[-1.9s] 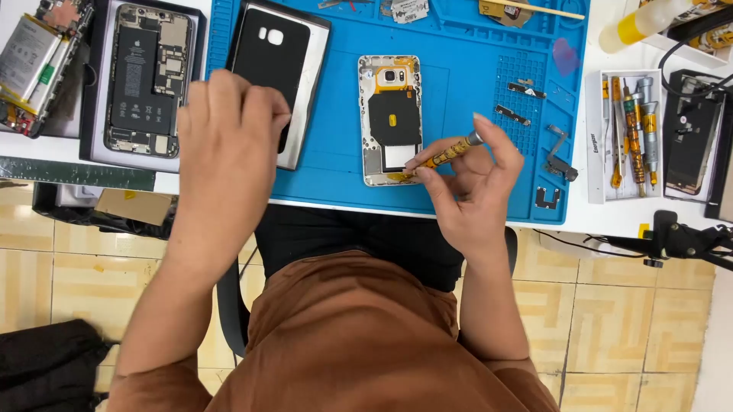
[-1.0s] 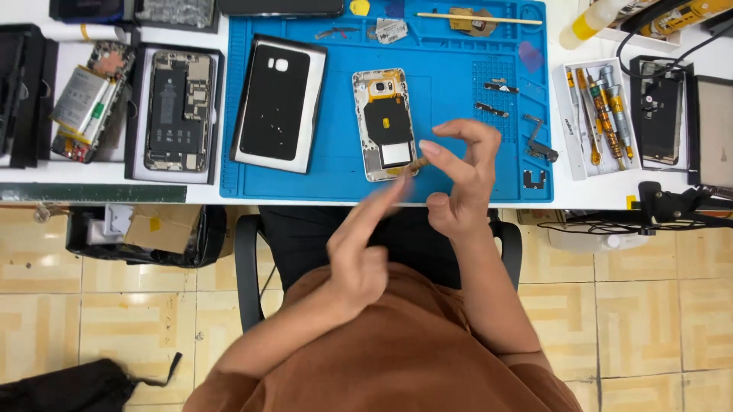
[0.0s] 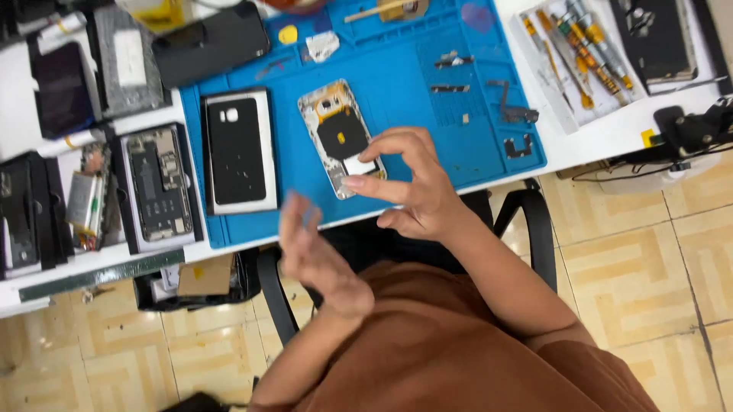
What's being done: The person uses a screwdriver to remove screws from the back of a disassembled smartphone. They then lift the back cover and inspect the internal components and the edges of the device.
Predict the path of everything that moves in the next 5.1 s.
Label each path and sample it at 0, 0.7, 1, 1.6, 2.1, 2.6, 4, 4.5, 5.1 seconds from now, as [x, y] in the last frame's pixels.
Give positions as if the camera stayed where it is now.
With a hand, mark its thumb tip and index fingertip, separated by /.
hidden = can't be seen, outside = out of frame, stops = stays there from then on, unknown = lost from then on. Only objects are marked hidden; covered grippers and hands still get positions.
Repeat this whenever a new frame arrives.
orange patterned precision screwdriver: hidden [392, 140] [403, 127] [409, 119] [409, 117] [407, 117] [357, 142] [338, 177] [324, 200]
left hand: [330, 294]/[308, 231] [357, 186]/[360, 176] [355, 177]/[357, 177] [359, 172]/[361, 172] [352, 174]/[362, 181] [348, 168]/[360, 170] [225, 157]/[228, 167] [312, 194]/[305, 141] [302, 283]/[297, 224]
right hand: [381, 230]/[347, 184] [386, 155]/[411, 90] [387, 147]/[412, 88] [394, 133]/[432, 77] [394, 130]/[429, 76] [392, 135]/[427, 76] [353, 164]/[362, 114] [347, 183]/[328, 161] [366, 242]/[335, 183]

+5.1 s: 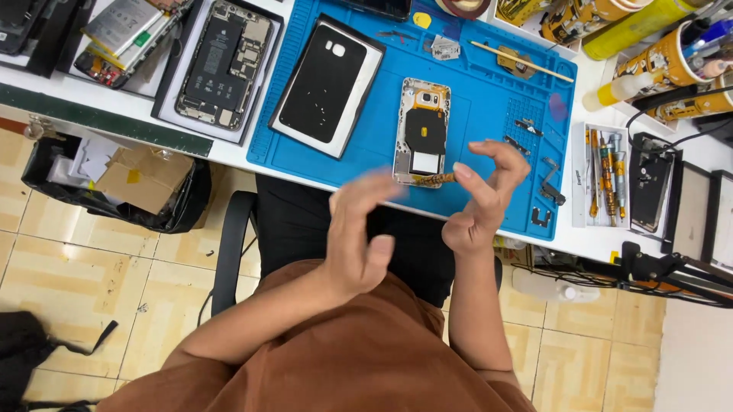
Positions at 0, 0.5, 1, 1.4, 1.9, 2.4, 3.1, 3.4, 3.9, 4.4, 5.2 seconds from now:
orange patterned precision screwdriver: [435, 179] [433, 175] [444, 168] [457, 164] [481, 158] [491, 149] [478, 145] [452, 148] [435, 149] [426, 155] [421, 166]
left hand: [390, 240]/[400, 186] [390, 298]/[420, 215] [394, 200]/[395, 179] [400, 171]/[402, 168] [407, 175]/[406, 172] [418, 171]/[423, 172] [403, 153]/[409, 162] [305, 91]/[305, 107] [329, 102]/[326, 107] [413, 144]/[435, 98] [414, 273]/[403, 170]
right hand: [460, 232]/[452, 169] [465, 228]/[452, 169] [426, 173]/[473, 145] [442, 177]/[490, 140] [463, 163]/[531, 132] [470, 154]/[533, 127] [457, 156]/[510, 121] [429, 160]/[484, 125] [413, 162]/[461, 129] [404, 206]/[426, 150] [444, 234]/[427, 149]

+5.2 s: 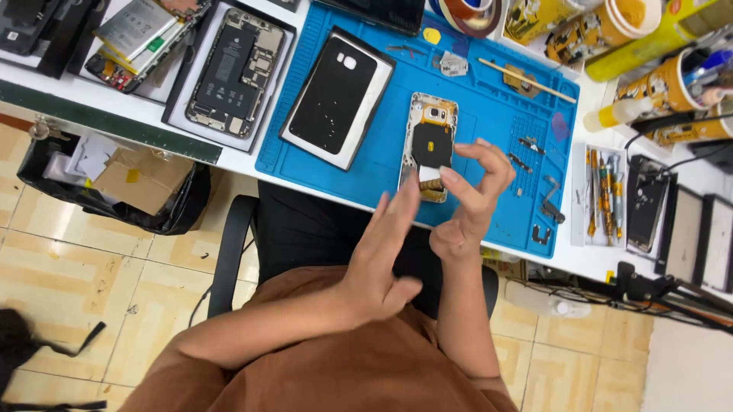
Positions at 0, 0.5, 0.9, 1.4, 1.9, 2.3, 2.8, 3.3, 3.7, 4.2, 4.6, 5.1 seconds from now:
orange patterned precision screwdriver: [432, 184] [414, 186] [421, 187] [441, 179] [473, 164] [476, 156] [473, 153] [461, 139] [458, 145] [453, 155] [456, 153] [458, 151]
left hand: [423, 291]/[414, 187] [368, 273]/[381, 185] [390, 251]/[393, 143] [394, 183]/[402, 178] [402, 189]/[403, 185] [400, 180]/[402, 180] [410, 178]/[416, 173] [326, 110]/[342, 115] [386, 123]/[395, 108] [385, 236]/[423, 215] [420, 237]/[434, 166] [405, 275]/[435, 223]
right hand: [452, 252]/[438, 168] [447, 248]/[436, 178] [447, 247]/[437, 178] [421, 196]/[472, 158] [459, 171]/[516, 142] [458, 163]/[516, 128] [456, 163]/[509, 126] [441, 149]/[488, 117] [395, 173]/[417, 150] [472, 197]/[453, 140] [479, 216]/[452, 148] [472, 194]/[458, 141]

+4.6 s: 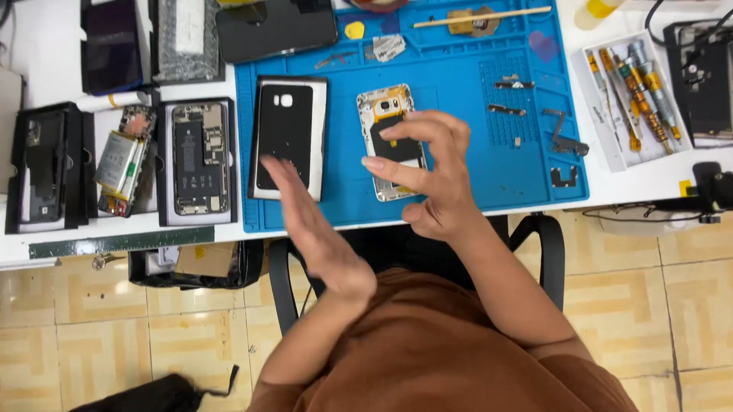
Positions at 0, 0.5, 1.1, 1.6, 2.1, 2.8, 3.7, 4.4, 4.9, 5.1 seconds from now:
orange patterned precision screwdriver: [371, 164] [381, 157] [391, 148] [415, 127] [407, 132] [382, 148] [400, 149] [397, 142] [428, 117] [430, 114]
left hand: [345, 274]/[360, 184] [349, 313]/[391, 234] [363, 178]/[367, 169] [371, 177]/[372, 170] [366, 177]/[367, 169] [286, 153]/[283, 147] [345, 244]/[352, 168] [372, 205]/[371, 199] [385, 168]/[387, 163] [386, 167]/[382, 165]
right hand: [406, 226]/[361, 163] [396, 203]/[367, 152] [391, 161]/[391, 120] [409, 136]/[439, 82] [401, 145]/[419, 99] [374, 159]/[361, 131] [425, 180]/[394, 136] [383, 163]/[391, 113] [418, 135]/[452, 75] [413, 131]/[446, 77]

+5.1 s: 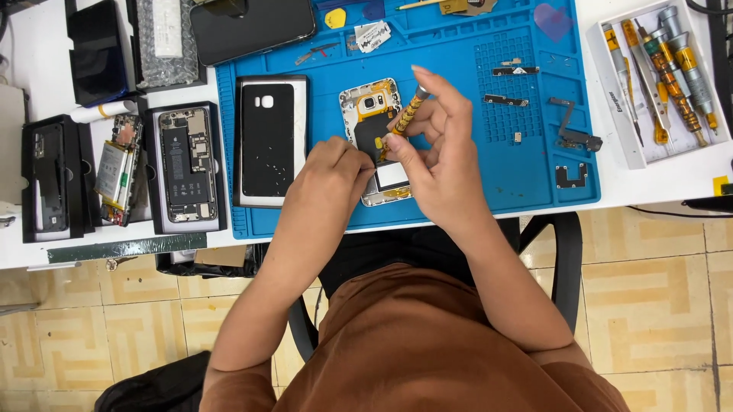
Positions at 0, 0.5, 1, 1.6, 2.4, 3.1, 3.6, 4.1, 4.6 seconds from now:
orange patterned precision screwdriver: [404, 120] [404, 120] [404, 114] [404, 113] [378, 130] [343, 150] [325, 163] [327, 175] [330, 177]
left hand: [369, 174]/[363, 172] [371, 167]/[368, 165] [355, 167]/[366, 160] [359, 171]/[365, 164] [265, 169]/[260, 169] [261, 168]/[267, 156] [337, 171]/[338, 119] [283, 266]/[294, 218] [329, 288]/[319, 186]
right hand: [389, 138]/[419, 79] [389, 138]/[416, 79] [389, 134]/[418, 74] [391, 131]/[417, 70] [368, 151]/[388, 95] [350, 166]/[332, 134] [334, 187]/[316, 144] [360, 225]/[319, 153] [351, 218]/[318, 155]

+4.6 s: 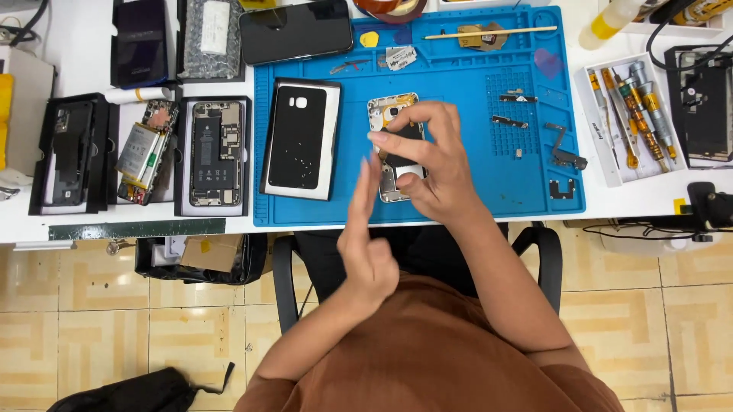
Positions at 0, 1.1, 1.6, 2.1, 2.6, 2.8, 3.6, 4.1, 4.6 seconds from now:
orange patterned precision screwdriver: [381, 154] [391, 132] [416, 103] [421, 101] [398, 88] [397, 91] [366, 125] [368, 112] [380, 113]
left hand: [378, 248]/[367, 164] [366, 162]/[366, 145] [364, 149]/[364, 158] [367, 148]/[368, 139] [295, 142]/[292, 142] [292, 139]/[290, 139] [324, 121]/[333, 87] [307, 206]/[364, 161] [312, 157]/[292, 76]
right hand: [399, 190]/[370, 137] [393, 145]/[405, 98] [404, 118]/[439, 68] [408, 119]/[442, 69] [386, 108]/[414, 60] [387, 107]/[413, 63] [370, 130]/[361, 103] [393, 147]/[364, 95] [404, 156]/[365, 103]

